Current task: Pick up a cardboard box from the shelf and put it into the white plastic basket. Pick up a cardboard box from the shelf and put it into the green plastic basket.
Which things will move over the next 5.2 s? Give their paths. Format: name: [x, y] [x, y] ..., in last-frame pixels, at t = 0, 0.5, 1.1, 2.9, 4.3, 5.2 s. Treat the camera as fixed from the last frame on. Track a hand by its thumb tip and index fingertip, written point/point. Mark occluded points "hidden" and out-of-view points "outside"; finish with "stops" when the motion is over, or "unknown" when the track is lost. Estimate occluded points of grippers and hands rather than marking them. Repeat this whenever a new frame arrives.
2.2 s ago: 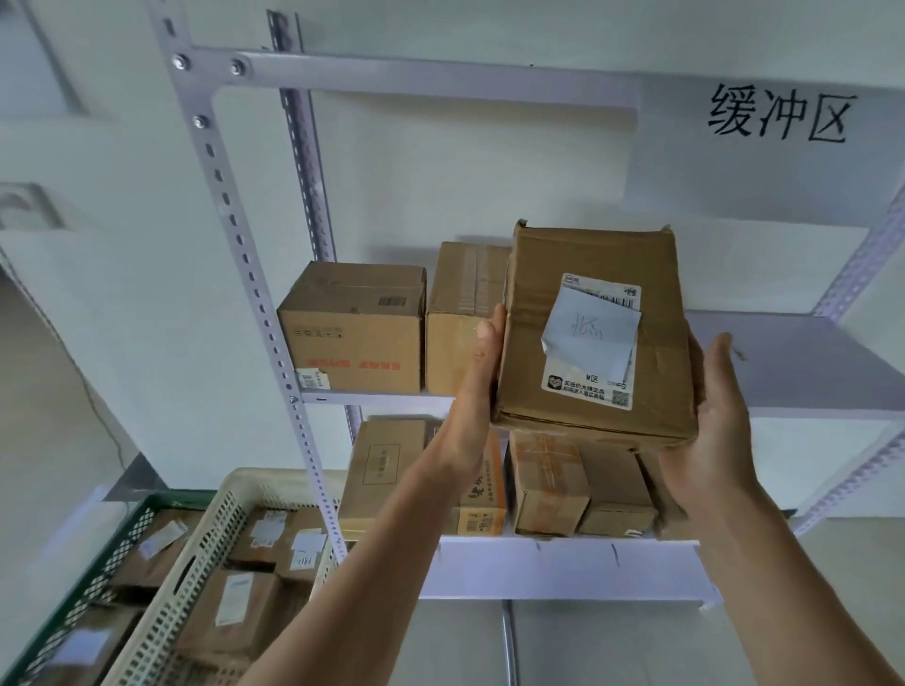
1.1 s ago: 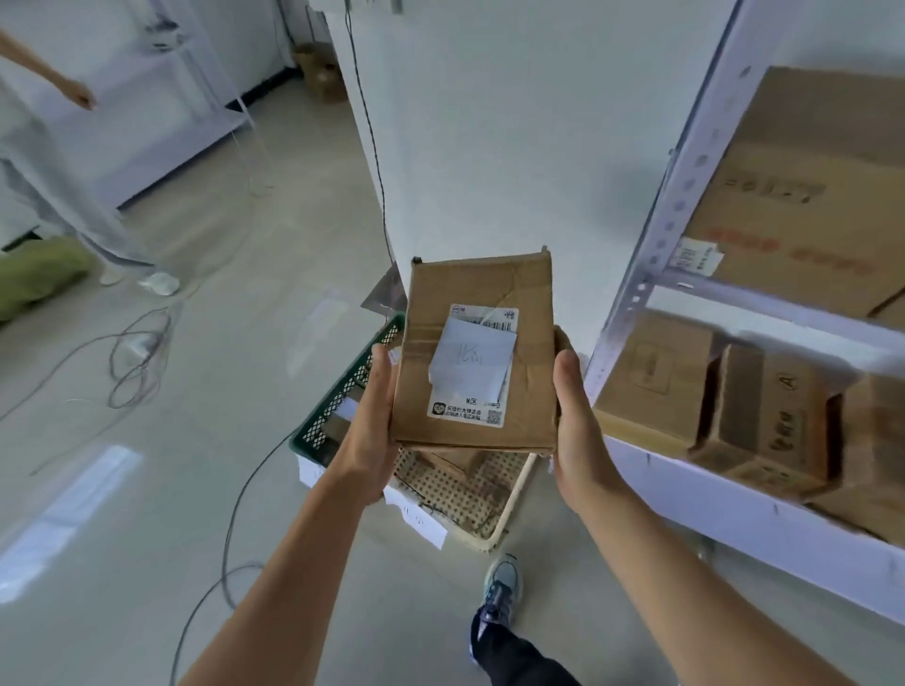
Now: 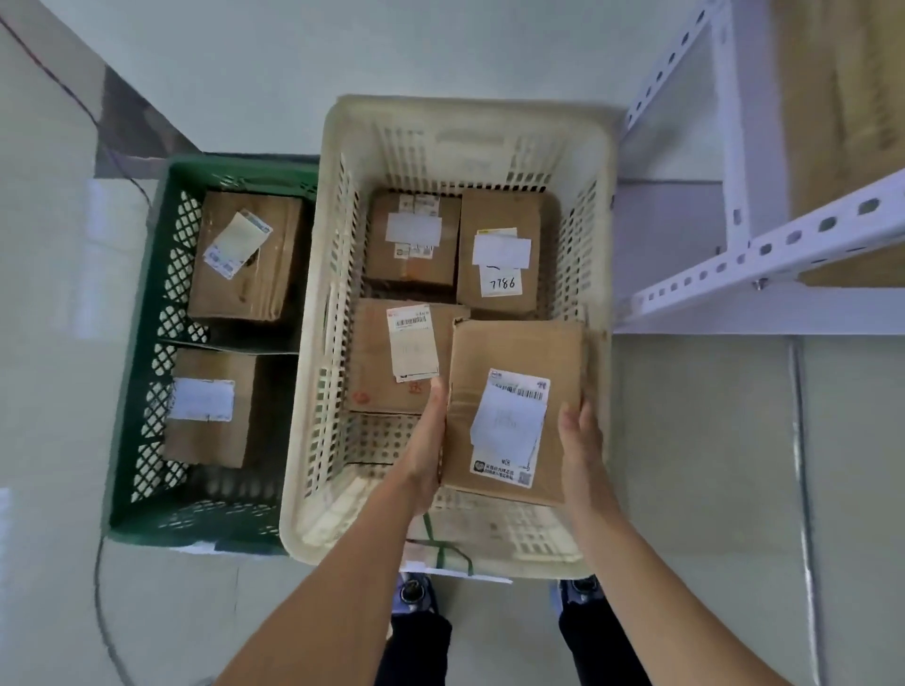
flat cardboard box with white note: [513, 410] [509, 385] [516, 384] hidden hidden hidden
left hand: [439, 375]/[489, 390] [459, 343]/[471, 362] [458, 356]/[490, 362] unknown
right hand: [569, 401]/[580, 386] [552, 362]/[567, 363] [523, 384]/[551, 378] unknown

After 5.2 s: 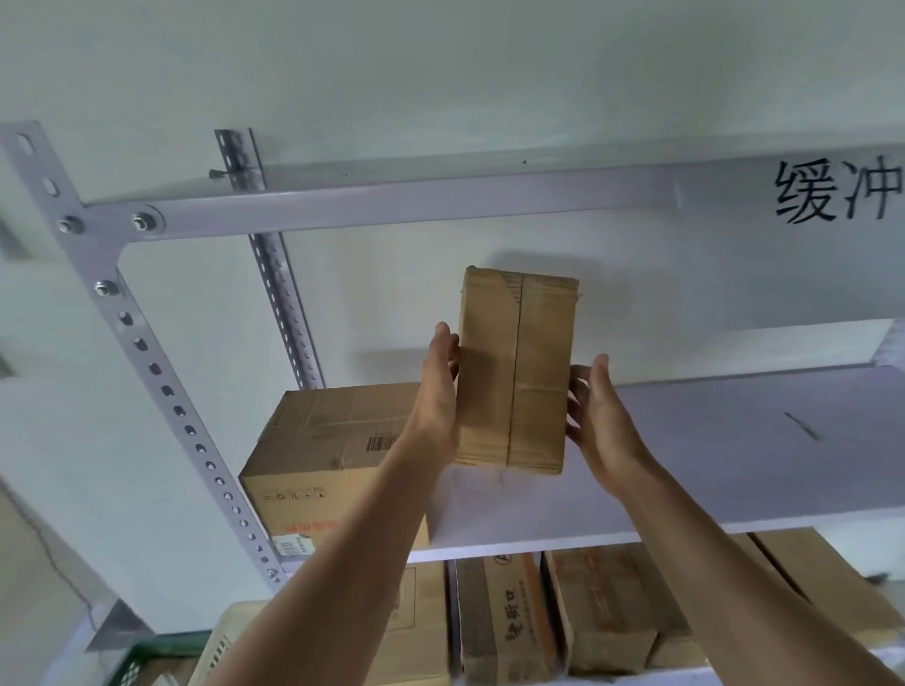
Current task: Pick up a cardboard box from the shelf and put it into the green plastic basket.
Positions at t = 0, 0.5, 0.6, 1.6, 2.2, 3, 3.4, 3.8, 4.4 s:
long creased cardboard box with red-marked label: [515, 371] [521, 406] [525, 407] [556, 444] [548, 535] outside outside outside outside
left hand: [443, 329]/[474, 348] [445, 395]/[482, 407] [446, 386]/[488, 400] [478, 435]/[515, 438] [433, 510]/[497, 507] outside outside outside outside
right hand: [598, 357]/[546, 370] [612, 399]/[566, 404] [611, 390]/[557, 401] [622, 430]/[568, 426] [636, 509]/[565, 494] outside outside outside outside

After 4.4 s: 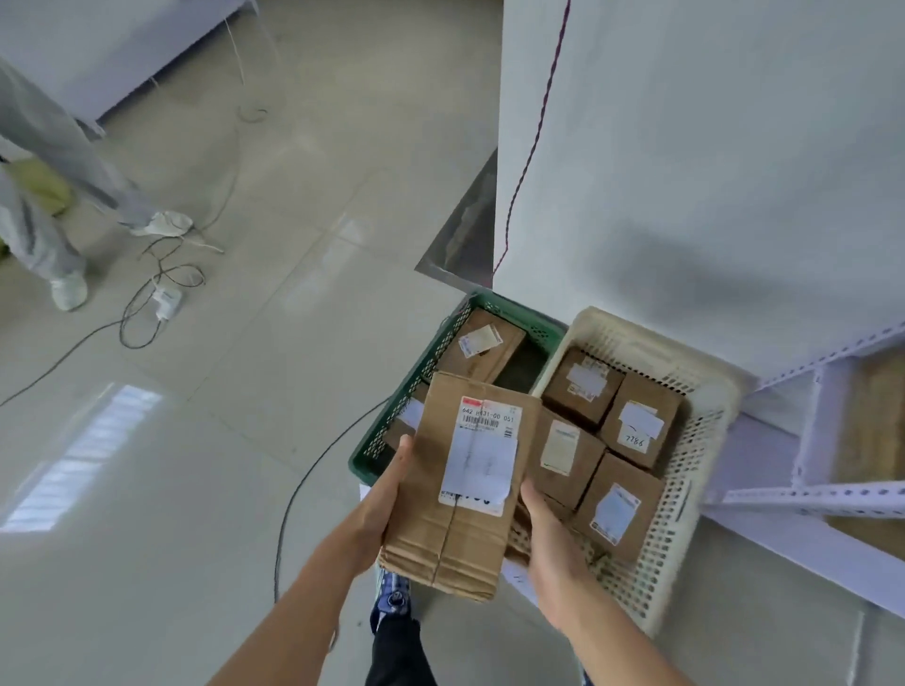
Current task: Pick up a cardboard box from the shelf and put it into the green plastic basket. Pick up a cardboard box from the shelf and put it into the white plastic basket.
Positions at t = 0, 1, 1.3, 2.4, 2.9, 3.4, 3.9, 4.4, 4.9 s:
long creased cardboard box with red-marked label: [461, 484] [435, 454] [452, 454] stops
left hand: [409, 433]/[447, 462] [420, 420]/[434, 446] [439, 426]/[446, 442] [533, 408]/[556, 392] unknown
right hand: [522, 478]/[510, 475] [464, 457]/[464, 453] [476, 457]/[486, 456] [639, 466]/[644, 442] unknown

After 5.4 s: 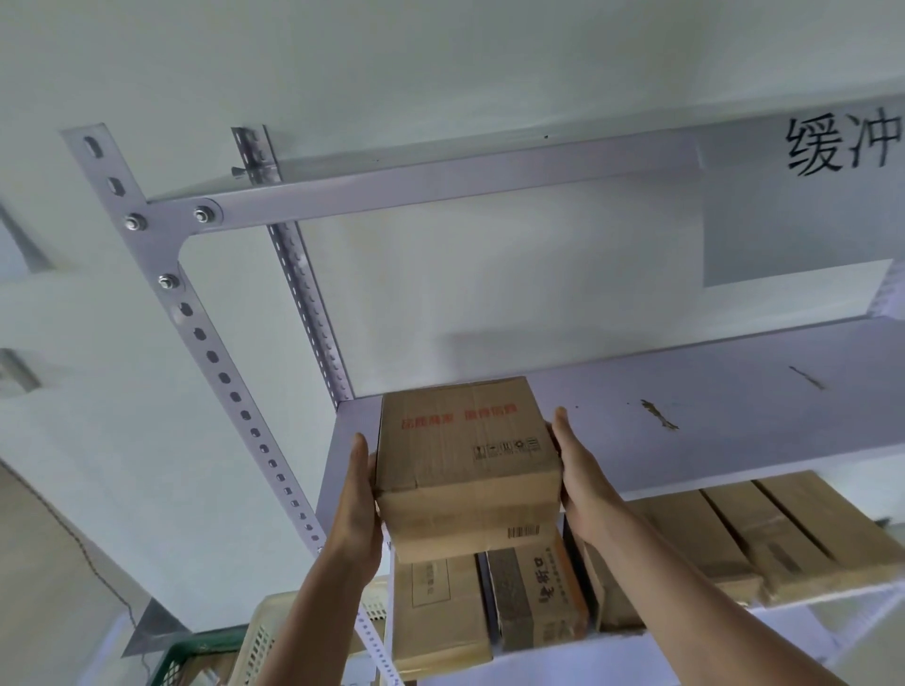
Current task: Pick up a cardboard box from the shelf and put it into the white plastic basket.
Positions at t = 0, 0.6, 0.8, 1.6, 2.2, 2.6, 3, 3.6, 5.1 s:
cardboard box with red and yellow tape: [468, 467] [466, 443] [466, 444] [428, 525] outside outside outside [302, 677] [296, 644]
left hand: [362, 433]/[412, 440] [353, 429]/[392, 420] [370, 424]/[414, 415] [244, 627]/[301, 556] outside outside outside [243, 651]/[254, 665] [195, 588]/[230, 575]
right hand: [561, 411]/[512, 433] [566, 403]/[520, 419] [557, 398]/[512, 414] [528, 528]/[485, 513] outside outside outside [303, 680]/[313, 672] [266, 601]/[284, 587]

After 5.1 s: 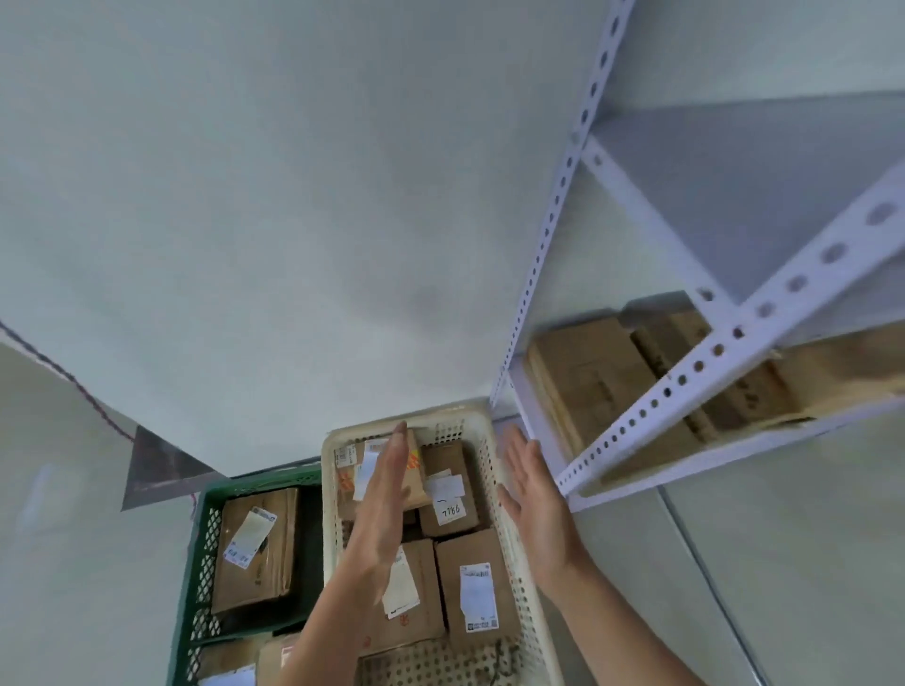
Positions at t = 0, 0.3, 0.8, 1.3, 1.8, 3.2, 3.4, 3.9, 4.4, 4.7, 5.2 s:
left hand: [399, 434]/[404, 412] [612, 425]/[555, 372] outside outside outside outside outside outside outside outside outside
right hand: [526, 440]/[507, 420] [774, 477]/[665, 420] outside outside outside outside outside outside outside outside outside

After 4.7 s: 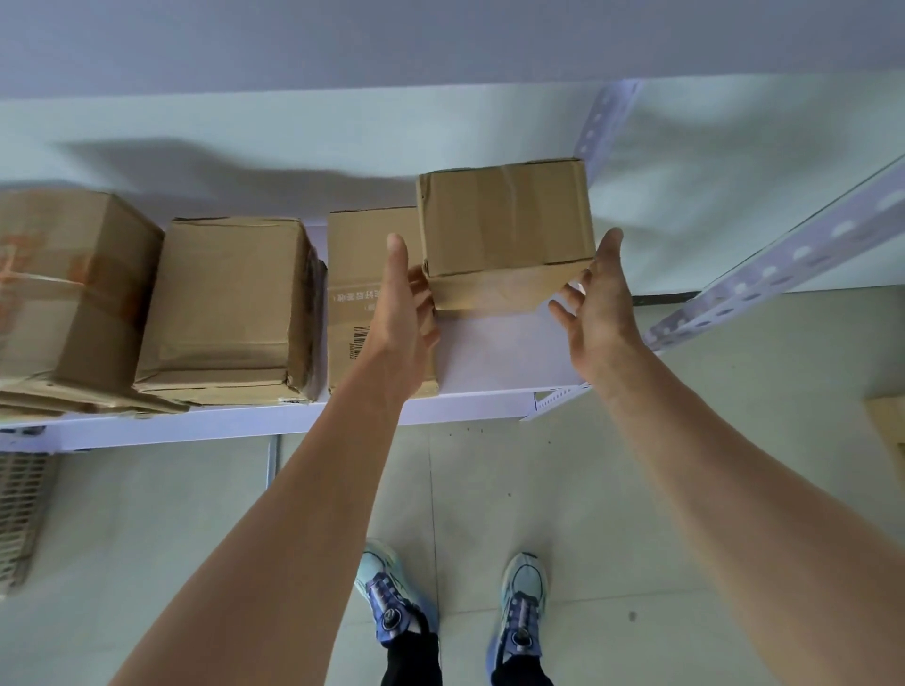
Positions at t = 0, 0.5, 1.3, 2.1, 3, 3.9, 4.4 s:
long clear-taped cardboard box with cream note: [506, 235] [515, 296] [486, 312] hidden hidden outside outside
left hand: [395, 239]/[449, 258] [411, 257]/[472, 274] [329, 308]/[389, 267] unknown
right hand: [611, 234]/[556, 244] [632, 252]/[556, 280] [619, 272]/[538, 255] unknown

